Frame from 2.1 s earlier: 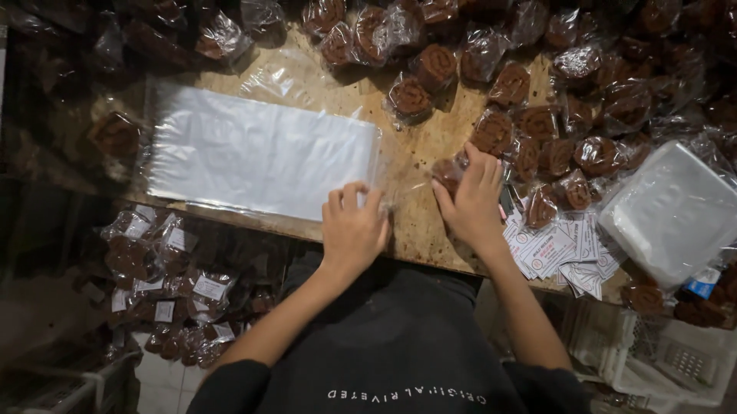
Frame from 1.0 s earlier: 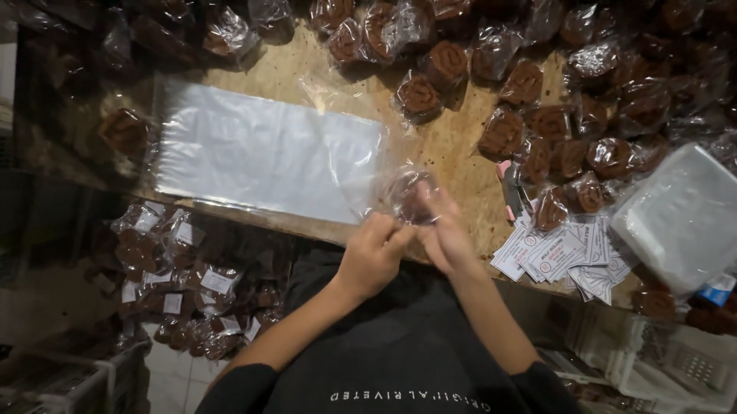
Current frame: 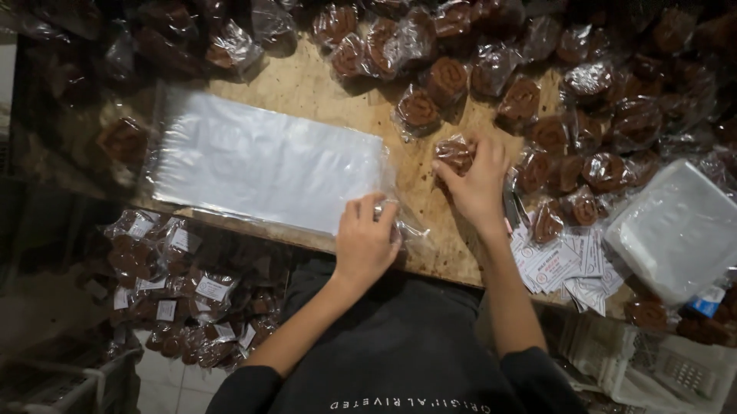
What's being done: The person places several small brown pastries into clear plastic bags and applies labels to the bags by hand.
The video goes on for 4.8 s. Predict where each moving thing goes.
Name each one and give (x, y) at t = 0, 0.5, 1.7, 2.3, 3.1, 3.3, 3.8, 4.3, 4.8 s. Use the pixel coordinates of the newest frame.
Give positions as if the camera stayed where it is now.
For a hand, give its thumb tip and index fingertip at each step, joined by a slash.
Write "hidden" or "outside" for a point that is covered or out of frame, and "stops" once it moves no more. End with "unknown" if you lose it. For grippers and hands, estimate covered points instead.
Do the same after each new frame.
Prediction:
clear plastic bag: (386, 207) (388, 204) (398, 181) (412, 189) (408, 185) (406, 191) (404, 194) (409, 185) (395, 173)
wrapped brown pastry: (378, 216) (382, 213) (403, 165) (419, 170) (414, 164) (409, 162) (407, 153) (411, 148) (414, 149)
wrapped brown pastry: (417, 109) (422, 102) (381, 188) hidden hidden hidden hidden hidden (383, 171)
wrapped brown pastry: (447, 78) (447, 78) (447, 78) (447, 78) (447, 78) (447, 78) (450, 73) (453, 91) (438, 230)
left hand: (390, 230)/(394, 209) (382, 220)/(391, 197) (390, 187)/(403, 190) (417, 180)/(412, 152) (411, 178)/(407, 153) (411, 180)/(422, 151) (411, 182)/(422, 154) (416, 170)/(422, 149) (408, 228)/(415, 213)
right hand: (430, 167)/(466, 135) (408, 115)/(424, 76) (441, 232)/(442, 230) (405, 244)/(406, 253) (395, 210)/(398, 203) (396, 210)/(403, 203) (429, 87)/(456, 63) (433, 112)/(469, 65) (421, 234)/(428, 212)

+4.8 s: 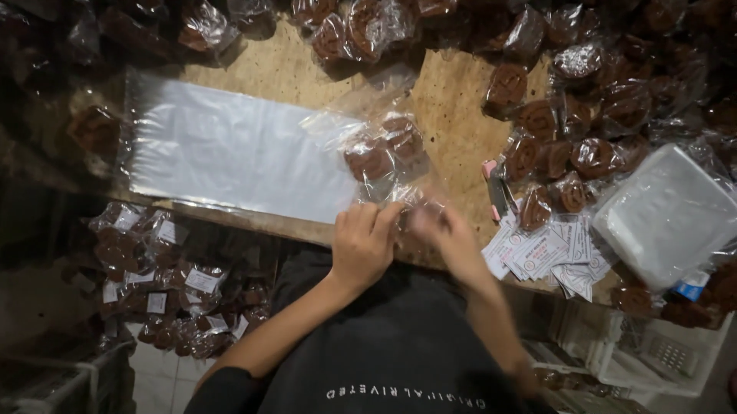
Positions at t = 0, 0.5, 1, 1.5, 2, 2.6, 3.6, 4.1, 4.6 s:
clear plastic bag: (380, 161) (384, 159) (369, 176) (388, 178) (378, 178) (371, 164) (363, 134) (363, 134) (356, 136)
wrapped brown pastry: (400, 136) (401, 133) (349, 119) (371, 123) (368, 111) (363, 98) (347, 63) stops
wrapped brown pastry: (367, 159) (372, 157) (324, 154) (331, 147) (338, 140) (329, 118) (311, 87) stops
wrapped brown pastry: (424, 219) (398, 192) (362, 166) (385, 155) (379, 159) hidden (356, 109) stops
wrapped brown pastry: hidden hidden hidden hidden hidden hidden (473, 112) (454, 247) (406, 208)
wrapped brown pastry: (506, 89) (506, 89) (506, 89) (506, 89) (506, 89) (463, 81) (457, 75) stops
left hand: (394, 217)/(401, 201) (384, 228)/(365, 212) (402, 284)/(401, 287) (377, 128)/(363, 96) (398, 189)/(387, 136) (370, 154)/(384, 105) (414, 205)/(387, 186) (394, 204)/(398, 199) (382, 213)/(388, 204)
right hand: (407, 223)/(415, 200) (378, 213)/(402, 169) (368, 167)/(360, 142) (378, 197)/(396, 146) (360, 94)/(357, 62) (444, 117)/(441, 90) (457, 134)/(484, 103) (450, 266)/(426, 231) (417, 193)/(399, 195)

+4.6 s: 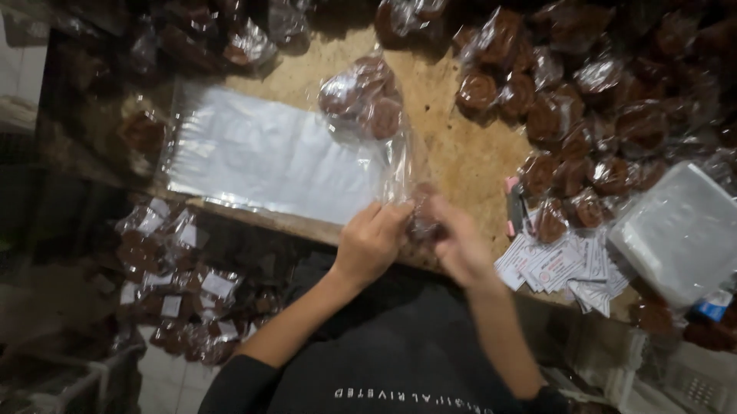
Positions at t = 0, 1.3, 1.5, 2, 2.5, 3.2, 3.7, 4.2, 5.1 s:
clear plastic bag: (380, 144) (379, 146) (385, 151) (383, 162) (380, 173) (384, 181) (391, 179) (388, 174) (408, 173)
wrapped brown pastry: (372, 76) (361, 73) (369, 74) (364, 100) (360, 113) (363, 121) (364, 114) (362, 115) (390, 113)
wrapped brown pastry: (340, 95) (328, 93) (335, 93) (335, 126) (332, 140) (333, 146) (334, 137) (332, 143) (359, 140)
wrapped brown pastry: (382, 116) (368, 115) (375, 117) (376, 142) (370, 152) (369, 161) (374, 156) (375, 155) (400, 152)
wrapped brown pastry: (424, 214) (390, 166) (380, 169) (377, 184) (376, 194) (379, 200) (383, 199) (373, 193) (398, 192)
wrapped brown pastry: (477, 92) (477, 92) (477, 92) (477, 92) (477, 92) (465, 98) (449, 75) (465, 275) (434, 173)
left hand: (402, 215)/(408, 207) (408, 227)/(412, 226) (389, 236)/(378, 223) (415, 255)/(402, 259) (411, 256)/(401, 252) (386, 188)/(387, 153) (387, 185)/(387, 151) (434, 234)/(450, 203) (469, 247)/(471, 227)
right hand: (435, 199)/(417, 201) (401, 227)/(410, 215) (388, 168)/(409, 137) (384, 201)/(380, 179) (389, 216)/(387, 189) (445, 103)/(482, 85) (435, 91)/(473, 32) (481, 268)/(450, 245) (453, 192)/(454, 178)

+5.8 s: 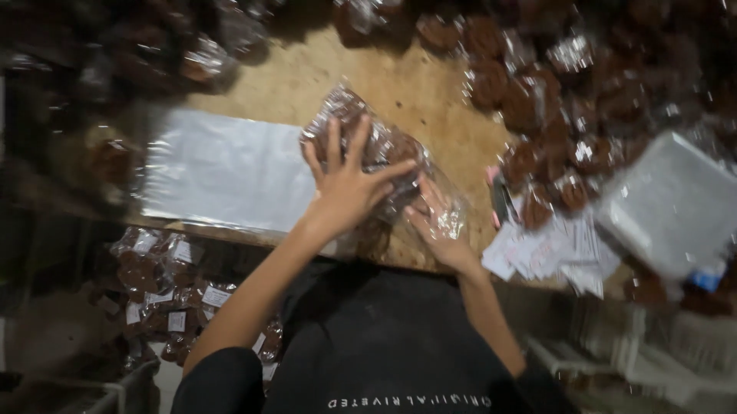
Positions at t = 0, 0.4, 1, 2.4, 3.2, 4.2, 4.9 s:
clear plastic bag: (380, 167) (392, 167) (377, 170) (376, 177) (407, 236) (414, 234) (410, 217)
white printed paper label: hidden (561, 245) (497, 266) (378, 161) (393, 229) (404, 249) (405, 222)
left hand: (390, 186)/(413, 163) (387, 186)/(409, 168) (427, 242)/(423, 233) (387, 189)/(405, 164) (419, 215)/(418, 191) (432, 231)/(429, 206) (430, 185)/(429, 181)
right hand: (409, 212)/(420, 178) (543, 248)/(558, 229) (530, 263)/(530, 252) (413, 205)/(423, 175) (474, 199)/(469, 199) (437, 222)/(465, 195) (432, 193)/(443, 173)

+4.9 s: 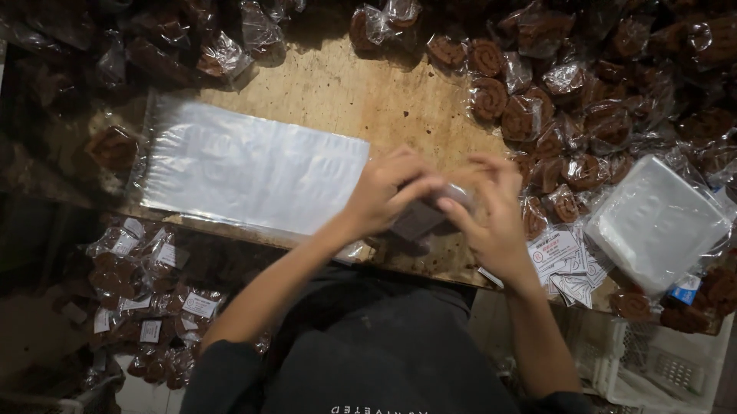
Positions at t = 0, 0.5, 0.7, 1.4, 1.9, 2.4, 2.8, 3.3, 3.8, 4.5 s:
clear plastic bag: (426, 213) (410, 219) (409, 221) (415, 236) (430, 228) (242, 316) hidden hidden hidden hidden
clear plastic bag: hidden hidden hidden hidden hidden (272, 175) (275, 183) (261, 160) (280, 165) (288, 172)
pink and black stapler: hidden hidden (491, 190) (443, 165) (482, 154) (476, 199) (487, 215) stops
wrapped brown pastry: hidden hidden hidden hidden hidden hidden (500, 112) (395, 130) (429, 123) (418, 153)
wrapped brown pastry: hidden hidden hidden hidden hidden (487, 99) (477, 80) (446, 67) stops
wrapped brown pastry: hidden hidden hidden hidden hidden (525, 158) (525, 158) (510, 190) (497, 184) (497, 184)
left hand: (444, 185)/(441, 182) (426, 188)/(425, 166) (423, 188)/(421, 182) (424, 195)/(410, 175) (461, 225)/(431, 172) (342, 259)/(326, 245) (339, 184)/(330, 192) (303, 174)/(275, 185) (367, 208)/(354, 193) (378, 211)/(364, 204)
right hand: (444, 193)/(452, 176) (455, 165)/(454, 176) (477, 214)/(500, 207) (468, 164)/(428, 181) (520, 141)/(461, 165) (465, 191)/(482, 200) (495, 120)/(527, 111) (471, 199)/(490, 189) (393, 146)/(413, 114) (409, 153)/(431, 116)

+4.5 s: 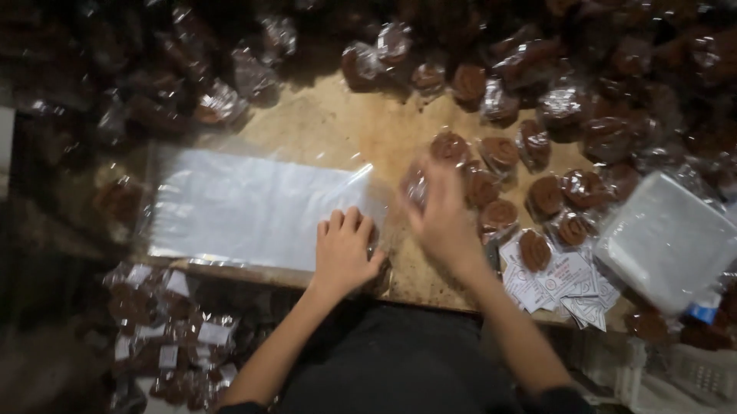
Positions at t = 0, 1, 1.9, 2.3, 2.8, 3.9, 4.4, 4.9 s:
clear plastic bag: (288, 213) (333, 213) (331, 217) (333, 223) (355, 225) (364, 210) (384, 219) (384, 215)
wrapped brown pastry: (417, 190) (391, 230) (370, 228) (366, 225) (379, 214) (367, 203) (377, 204) (374, 199)
wrapped brown pastry: (449, 149) (449, 149) (449, 149) (437, 157) (430, 238) (401, 231) (419, 231) (408, 215)
wrapped brown pastry: (480, 186) (480, 186) (467, 177) hidden hidden hidden hidden hidden
wrapped brown pastry: (499, 217) (499, 217) (499, 217) (499, 217) (499, 217) (499, 217) (505, 207) (491, 133)
left hand: (380, 243)/(366, 236) (396, 264)/(403, 260) (387, 249)/(382, 225) (381, 237)/(376, 221) (406, 231)/(397, 200) (390, 203)/(382, 180) (398, 217)/(404, 190) (397, 214)/(403, 187)
right hand: (409, 188)/(428, 153) (383, 240)/(404, 203) (441, 180)/(462, 158) (435, 157)/(470, 121) (414, 250)/(414, 215) (404, 247)/(414, 235) (461, 217)/(473, 224) (461, 146)/(491, 122)

